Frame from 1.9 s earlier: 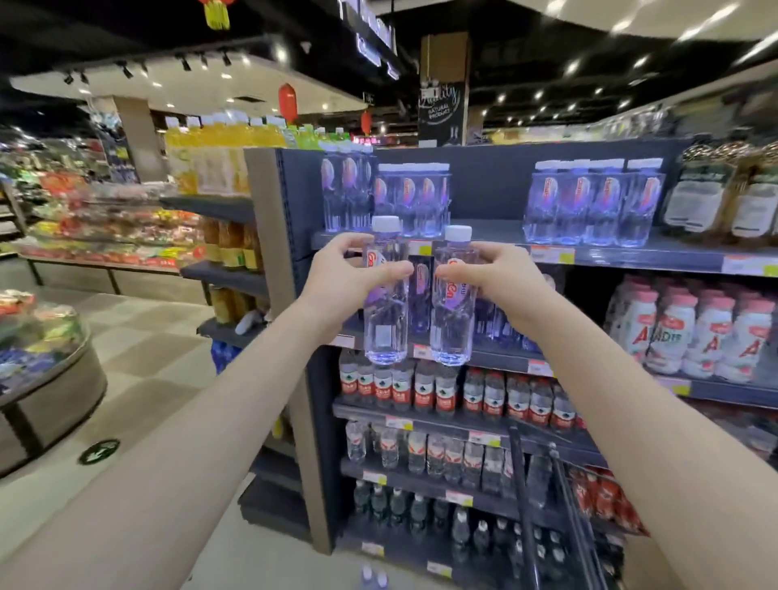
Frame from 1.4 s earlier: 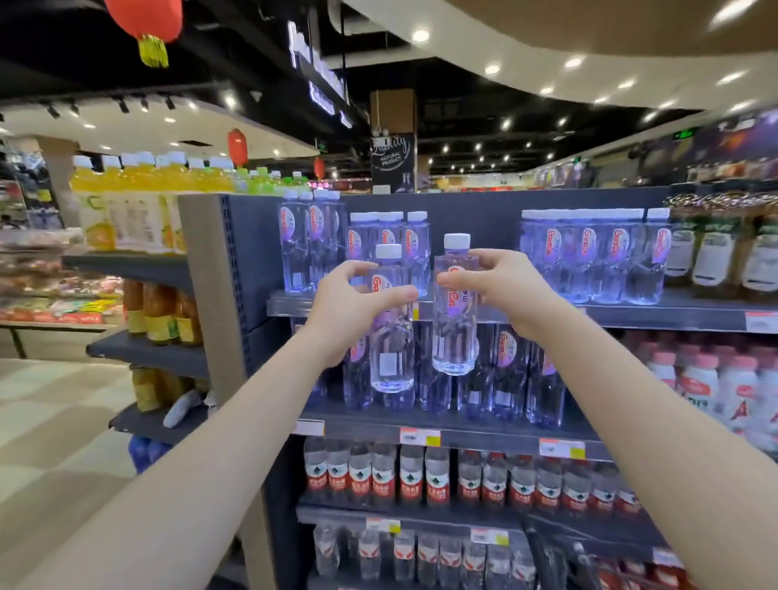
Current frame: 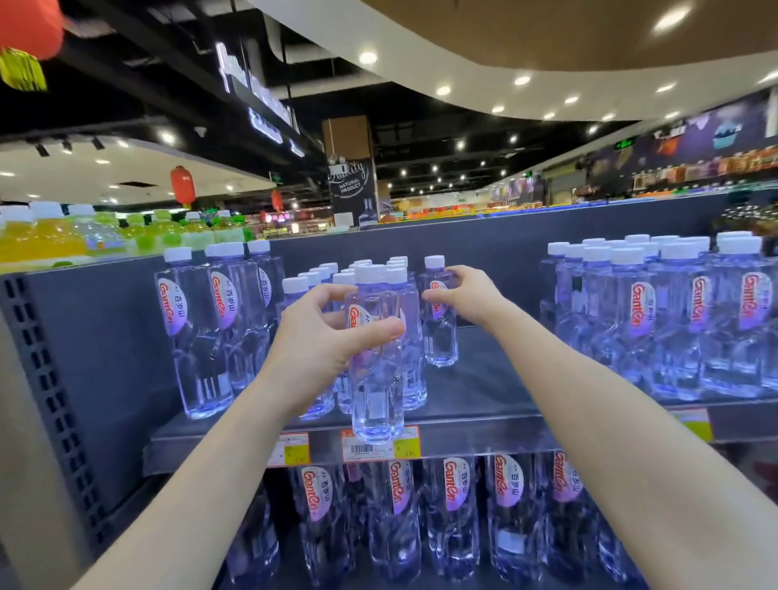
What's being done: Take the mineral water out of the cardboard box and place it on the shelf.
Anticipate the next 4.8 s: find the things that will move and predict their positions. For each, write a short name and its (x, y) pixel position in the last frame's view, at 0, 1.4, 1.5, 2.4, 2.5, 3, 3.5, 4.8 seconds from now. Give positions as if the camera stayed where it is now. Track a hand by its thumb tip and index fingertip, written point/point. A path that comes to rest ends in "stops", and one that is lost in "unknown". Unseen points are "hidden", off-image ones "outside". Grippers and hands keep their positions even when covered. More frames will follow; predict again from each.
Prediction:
clear water bottle with white cap: (376, 355) (411, 340) (422, 334) (444, 323) (442, 319) (438, 315) (454, 323) hidden
left hand: (405, 326)/(362, 289) (447, 292)/(398, 275) (460, 284)/(402, 270) (415, 336)/(393, 283) (412, 336)/(392, 283) (404, 346)/(384, 292) (439, 397)/(417, 341) unknown
right hand: (422, 294)/(440, 271) (446, 309)/(429, 300) (440, 342)/(425, 311) (431, 325)/(433, 305) (429, 322)/(433, 305) (424, 317)/(435, 303) (491, 346)/(483, 347) unknown

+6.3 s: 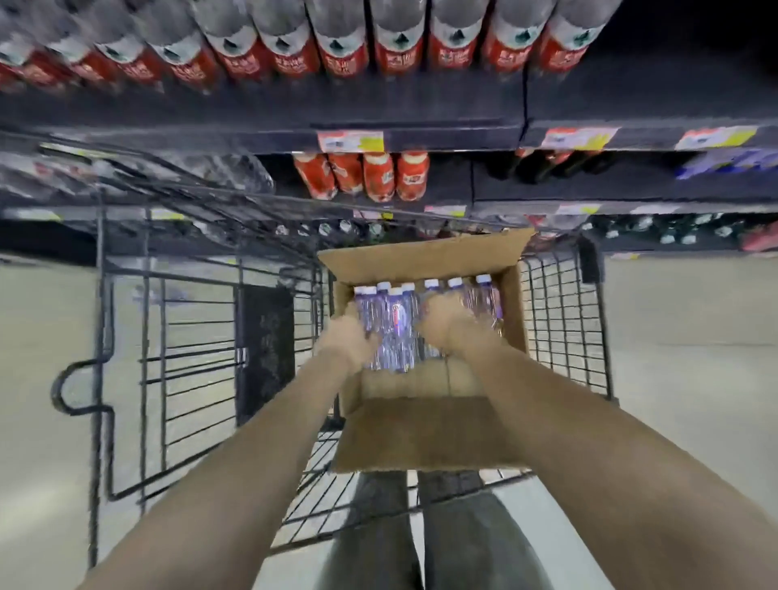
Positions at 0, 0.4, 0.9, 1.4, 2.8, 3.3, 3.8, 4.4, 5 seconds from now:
left hand: (375, 328)/(355, 321) (385, 323)/(356, 301) (386, 325)/(360, 315) (384, 323)/(360, 305) unknown
right hand: (419, 325)/(426, 328) (379, 322)/(414, 313) (389, 328)/(415, 309) (400, 334)/(412, 313) unknown

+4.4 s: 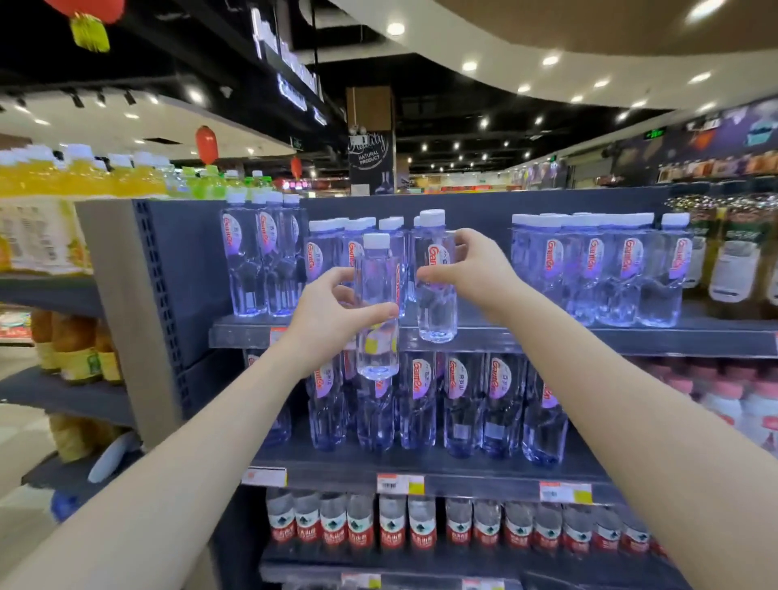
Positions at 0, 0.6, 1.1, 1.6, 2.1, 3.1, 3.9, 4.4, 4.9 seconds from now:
clear water bottle with white cap: (435, 277) (423, 269) (422, 268) (421, 265) (422, 265) hidden hidden hidden hidden
clear water bottle with white cap: (377, 308) (371, 306) (376, 301) (379, 301) (391, 305) (415, 266) (417, 269) stops
left hand: (397, 304)/(357, 270) (390, 305)/(365, 279) (393, 304)/(376, 278) (396, 305)/(379, 277) (407, 308)/(388, 282) (391, 287)/(383, 259) (383, 305)/(380, 282) (386, 333)/(382, 303) (474, 471)/(469, 426)
right hand: (416, 276)/(435, 250) (411, 265)/(420, 256) (411, 261)/(418, 252) (409, 258)/(419, 248) (430, 264)/(440, 253) (407, 284)/(420, 250) (404, 281)/(419, 261) (438, 295)/(455, 270) (576, 472)/(581, 441)

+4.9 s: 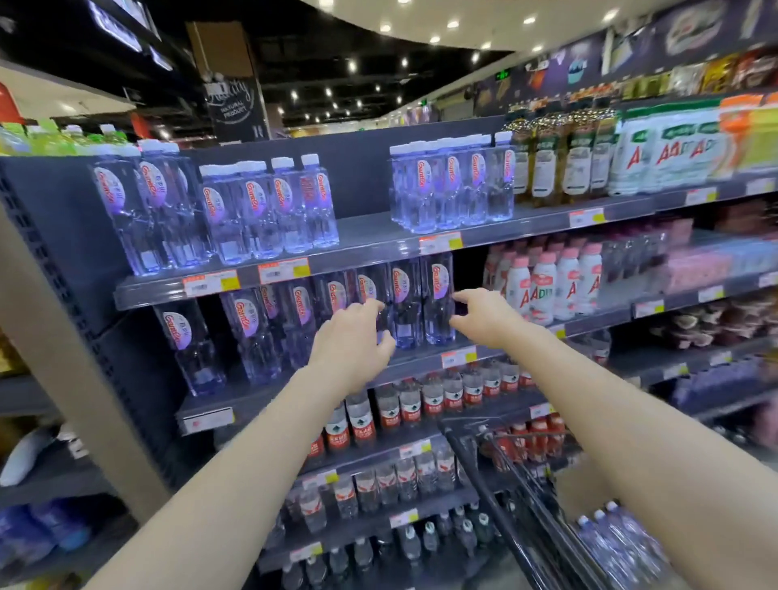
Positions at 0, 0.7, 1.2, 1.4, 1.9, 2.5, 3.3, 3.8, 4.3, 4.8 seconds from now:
clear water bottle with white cap: hidden hidden hidden hidden (652, 520) (652, 520) (651, 521) (654, 513) (654, 468) (703, 384)
clear water bottle with white cap: hidden hidden hidden hidden (635, 531) (635, 531) (634, 530) (637, 518) (627, 475) (665, 402)
left hand: (387, 328)/(379, 304) (691, 427)/(655, 396) (741, 468)/(709, 455) (706, 470)/(674, 459) (655, 470)/(639, 471) (637, 504)/(617, 506) (642, 519)/(607, 525) (654, 523)/(620, 510) (642, 477)/(606, 463) (670, 397)/(626, 380)
right hand: (454, 316)/(456, 300) (756, 454)/(736, 437) outside (759, 470)/(752, 469) (687, 461)/(685, 461) (642, 490)/(638, 487) (642, 517)/(629, 500) (651, 518)/(642, 503) (652, 476)/(636, 459) (686, 388)/(663, 365)

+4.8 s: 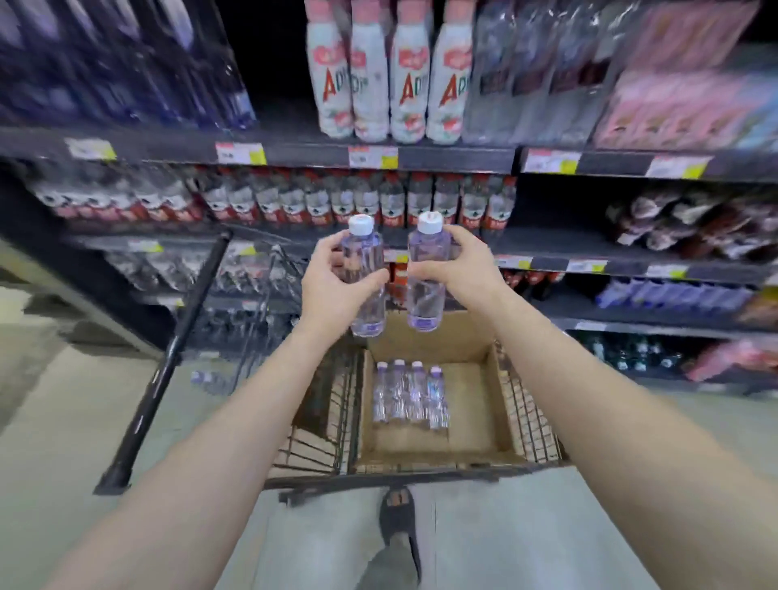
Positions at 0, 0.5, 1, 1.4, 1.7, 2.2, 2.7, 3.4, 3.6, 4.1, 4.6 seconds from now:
clear water bottle with white cap: (427, 273) (93, 152) outside outside outside outside outside outside outside outside outside
clear water bottle with white cap: (363, 276) outside outside outside outside outside outside outside outside outside outside
left hand: (387, 274)/(352, 238) outside outside outside outside outside outside outside outside outside outside
right hand: (408, 271)/(425, 237) (53, 131)/(105, 64) outside outside outside outside outside outside outside outside outside

